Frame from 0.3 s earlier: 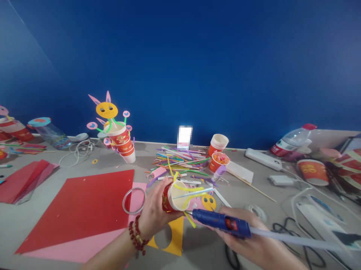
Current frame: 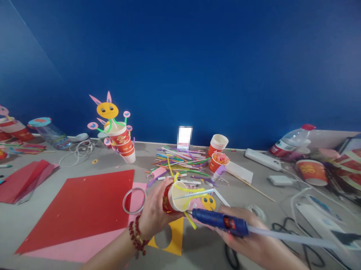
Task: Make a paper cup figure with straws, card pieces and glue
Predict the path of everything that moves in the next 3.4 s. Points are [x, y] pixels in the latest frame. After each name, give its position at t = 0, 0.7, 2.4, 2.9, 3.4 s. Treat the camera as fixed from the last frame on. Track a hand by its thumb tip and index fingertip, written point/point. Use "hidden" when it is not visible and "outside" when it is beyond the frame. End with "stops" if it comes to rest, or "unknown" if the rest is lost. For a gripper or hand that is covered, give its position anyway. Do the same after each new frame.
blue hot glue gun: [223, 223] [224, 223] [230, 229] [230, 230] [270, 180]
left hand: [182, 209]/[170, 181] [183, 209]/[171, 181] [182, 209]/[173, 183] [182, 209]/[171, 182] [179, 206]/[161, 176]
right hand: [219, 225]/[222, 229] [219, 224]/[222, 232] [228, 230]/[233, 239] [225, 230]/[235, 242] [262, 182]/[264, 185]

